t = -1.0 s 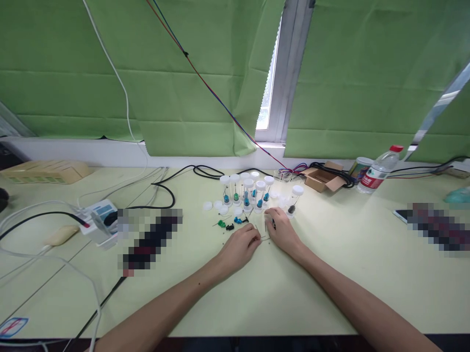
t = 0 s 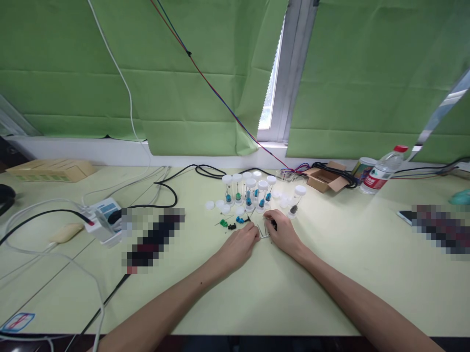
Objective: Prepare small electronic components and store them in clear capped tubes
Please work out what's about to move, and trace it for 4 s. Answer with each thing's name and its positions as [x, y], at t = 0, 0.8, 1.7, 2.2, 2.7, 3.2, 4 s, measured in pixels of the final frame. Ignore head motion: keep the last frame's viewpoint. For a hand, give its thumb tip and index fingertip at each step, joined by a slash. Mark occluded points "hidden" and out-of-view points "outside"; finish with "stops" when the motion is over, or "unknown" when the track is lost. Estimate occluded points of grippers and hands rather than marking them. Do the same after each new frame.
blue component with thin metal lead: [238, 219] [238, 219] hidden hidden [247, 220] [255, 229] [256, 227]
black component with thin metal lead: [275, 225] [273, 228] [271, 233] [270, 234] [275, 227] stops
left hand: [257, 236]/[257, 243] [254, 228]/[253, 236] [241, 223]/[246, 222] [241, 224]/[246, 225] [250, 222]/[254, 223] [259, 222]/[261, 225] [263, 229]/[262, 227]

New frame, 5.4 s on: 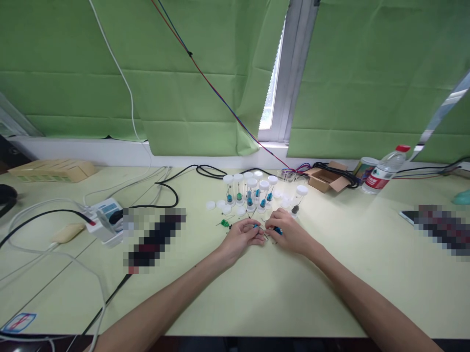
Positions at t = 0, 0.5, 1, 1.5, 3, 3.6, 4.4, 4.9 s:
right hand: [267, 230]/[267, 234] [273, 222]/[269, 225] [281, 212]/[271, 210] [282, 224]/[281, 226] [281, 225]/[277, 229] [281, 223]/[278, 226] [278, 212]/[272, 215] [276, 214]/[270, 217]

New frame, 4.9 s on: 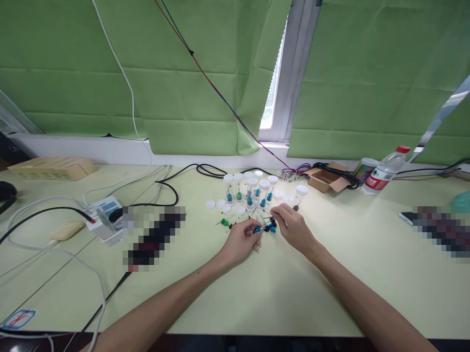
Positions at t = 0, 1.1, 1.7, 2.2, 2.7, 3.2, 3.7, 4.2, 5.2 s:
blue component with thin metal lead: [257, 230] [262, 236] [261, 234] [261, 235] [255, 227] [253, 228] [252, 228] [254, 231] [252, 220]
left hand: [265, 231]/[263, 229] [270, 240]/[269, 235] [269, 237]/[269, 236] [270, 240]/[268, 237] [262, 229]/[263, 228] [257, 229]/[263, 226] [256, 229]/[262, 227] [257, 231]/[264, 228] [258, 222]/[259, 219]

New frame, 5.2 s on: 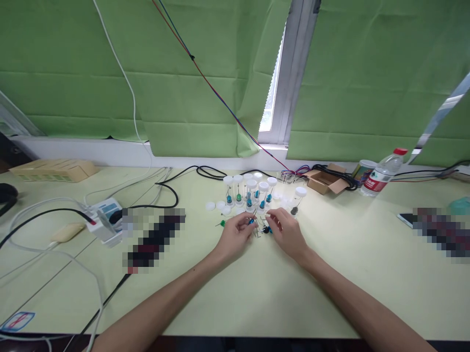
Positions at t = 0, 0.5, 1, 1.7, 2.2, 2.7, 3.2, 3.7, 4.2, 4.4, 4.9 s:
blue component with thin metal lead: [251, 221] [249, 218] [253, 223] [256, 226] [255, 228] [254, 230] [255, 232] stops
blue component with thin metal lead: [270, 231] hidden hidden hidden hidden hidden [274, 230] hidden hidden hidden [258, 232]
left hand: [258, 223]/[258, 220] [256, 220]/[256, 219] [261, 226]/[258, 222] [259, 223]/[259, 222] [260, 224]/[259, 223] [256, 221]/[257, 226] [257, 222]/[258, 227] [260, 225]/[260, 229] stops
right hand: [270, 219]/[266, 217] [264, 230]/[260, 235] [264, 231]/[261, 235] [264, 230]/[262, 235] [264, 229]/[262, 235] [262, 229]/[261, 235] [264, 224]/[263, 228] [261, 227]/[259, 230] [260, 228]/[257, 230] [259, 228]/[257, 230] [261, 225]/[258, 229]

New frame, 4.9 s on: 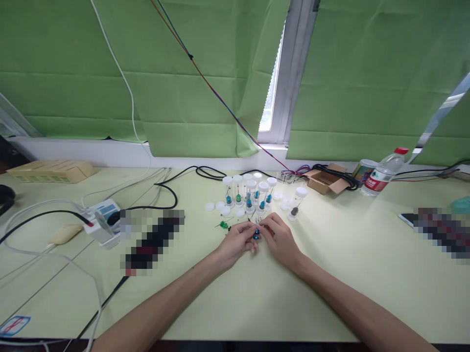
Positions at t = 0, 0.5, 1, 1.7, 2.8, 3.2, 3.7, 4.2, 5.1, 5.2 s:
left hand: [260, 226]/[260, 231] [253, 220]/[253, 225] stops
right hand: [262, 226]/[258, 230] [260, 232]/[258, 235] [260, 235]/[258, 238] [262, 233]/[259, 238] [262, 231]/[262, 236] [263, 229]/[262, 234] [264, 225]/[262, 230] [268, 222]/[261, 220] [263, 228]/[260, 226] [263, 228]/[259, 226]

